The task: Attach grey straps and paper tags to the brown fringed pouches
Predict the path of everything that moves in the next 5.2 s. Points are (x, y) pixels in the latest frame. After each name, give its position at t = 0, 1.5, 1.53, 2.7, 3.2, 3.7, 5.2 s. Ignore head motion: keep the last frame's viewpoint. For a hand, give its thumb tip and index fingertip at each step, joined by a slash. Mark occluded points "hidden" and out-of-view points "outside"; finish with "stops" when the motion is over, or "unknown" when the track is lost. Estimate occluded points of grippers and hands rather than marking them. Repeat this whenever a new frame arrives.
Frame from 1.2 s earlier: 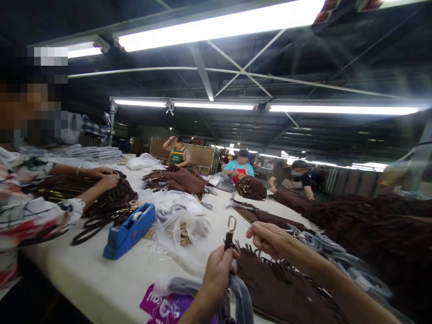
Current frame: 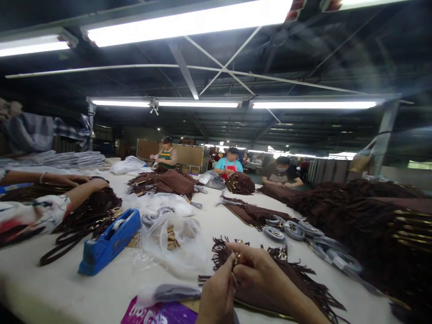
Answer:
large brown fringed pouch: (280, 281) (280, 281) (280, 281) (265, 274) (266, 270) (268, 266) (252, 256)
coiled grey strap with clasp: (233, 310) outside outside outside outside outside (280, 323)
left hand: (235, 280)/(236, 254) (266, 239)/(265, 245) (265, 239)/(265, 245) (238, 268)/(238, 273) (257, 297)/(258, 296) (239, 273)/(249, 268) (229, 260)/(232, 248)
right hand: (242, 271)/(226, 248) (263, 256)/(257, 249) (263, 255)/(258, 251) (294, 293)/(300, 305) (282, 275)/(283, 282) (305, 284)/(310, 295) (242, 261)/(242, 267)

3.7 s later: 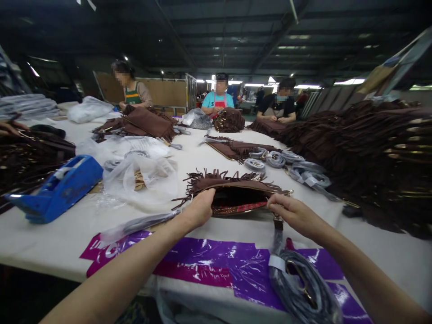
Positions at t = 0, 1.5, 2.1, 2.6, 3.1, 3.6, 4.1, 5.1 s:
large brown fringed pouch: (236, 193) (220, 186) (225, 187) (225, 187) (229, 188) (232, 185) (222, 179) (225, 187)
coiled grey strap with clasp: (304, 288) (239, 237) (233, 228) (234, 229) (234, 230) (235, 222) (231, 224) (224, 228)
left hand: (206, 203)/(217, 198) (198, 194)/(203, 183) (207, 196)/(209, 193) (205, 196)/(209, 192) (207, 192)/(209, 196) (217, 193)/(215, 200) unknown
right hand: (269, 205)/(271, 212) (212, 193)/(211, 198) (211, 191)/(213, 195) (212, 195)/(213, 201) (214, 195)/(213, 200) (218, 176)/(220, 184) (232, 165)/(222, 173) (214, 184)/(213, 190)

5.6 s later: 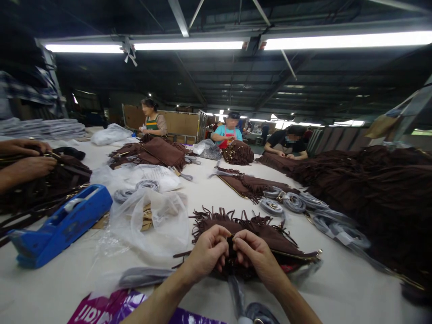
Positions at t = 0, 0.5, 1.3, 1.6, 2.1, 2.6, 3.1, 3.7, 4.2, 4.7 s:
large brown fringed pouch: (251, 245) (250, 244) (250, 247) (249, 250) (245, 255) (241, 249) (243, 246) (242, 259) (247, 258) (241, 249)
coiled grey strap with clasp: (255, 315) (257, 318) outside outside outside (236, 266) hidden hidden hidden hidden
left hand: (229, 247)/(229, 240) (228, 253)/(229, 242) (225, 248)/(231, 243) (222, 256)/(233, 240) (220, 238)/(228, 242) (218, 237)/(227, 241) (223, 247)/(229, 252) (202, 268)/(204, 251) (181, 257)/(195, 258) (248, 286)/(260, 292)
right hand: (234, 238)/(235, 246) (231, 243)/(232, 252) (230, 244)/(230, 254) (267, 308)/(259, 289) (277, 318)/(268, 305) (253, 259)/(259, 262) (255, 270)/(254, 274) (226, 294)/(217, 262) (235, 287)/(228, 254) (338, 304)/(327, 304)

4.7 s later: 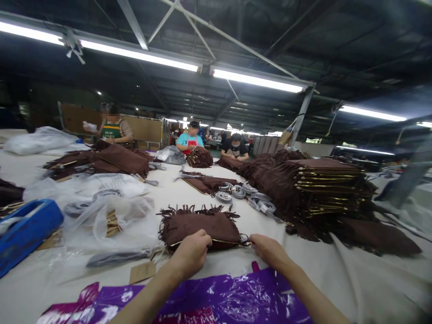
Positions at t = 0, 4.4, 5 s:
large brown fringed pouch: (201, 229) (108, 157) (108, 157)
large brown fringed pouch: (208, 184) (195, 219) (220, 201)
small brown fringed pouch: hidden (206, 194) (220, 230)
right hand: (256, 244)/(252, 247) (229, 212)/(217, 209) (229, 208)/(227, 204)

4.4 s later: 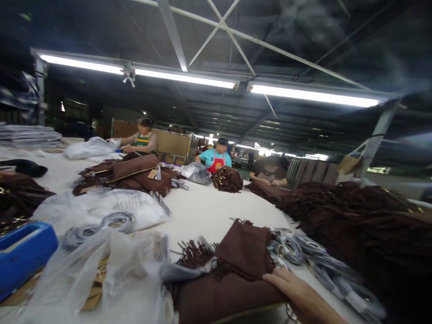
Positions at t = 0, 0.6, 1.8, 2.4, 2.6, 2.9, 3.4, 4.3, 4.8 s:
large brown fringed pouch: (226, 295) (265, 265) (238, 291) outside (246, 323) outside outside stops
small brown fringed pouch: (244, 248) outside outside hidden hidden hidden hidden hidden hidden
right hand: (287, 296)/(262, 279) (287, 288)/(280, 274) outside outside outside unknown

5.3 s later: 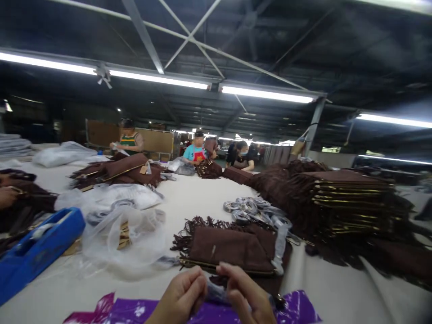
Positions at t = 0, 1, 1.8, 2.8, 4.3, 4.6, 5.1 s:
small brown fringed pouch: hidden (237, 210) (207, 197) (197, 206) stops
coiled grey strap with clasp: hidden hidden (249, 212) (209, 209) (208, 307) (207, 304) (213, 299)
left hand: (208, 275)/(202, 296) (237, 211)/(238, 210) (218, 205)/(220, 205) (205, 201)/(207, 207) (228, 252)/(230, 244) (237, 262)/(239, 246) (246, 266)/(249, 251)

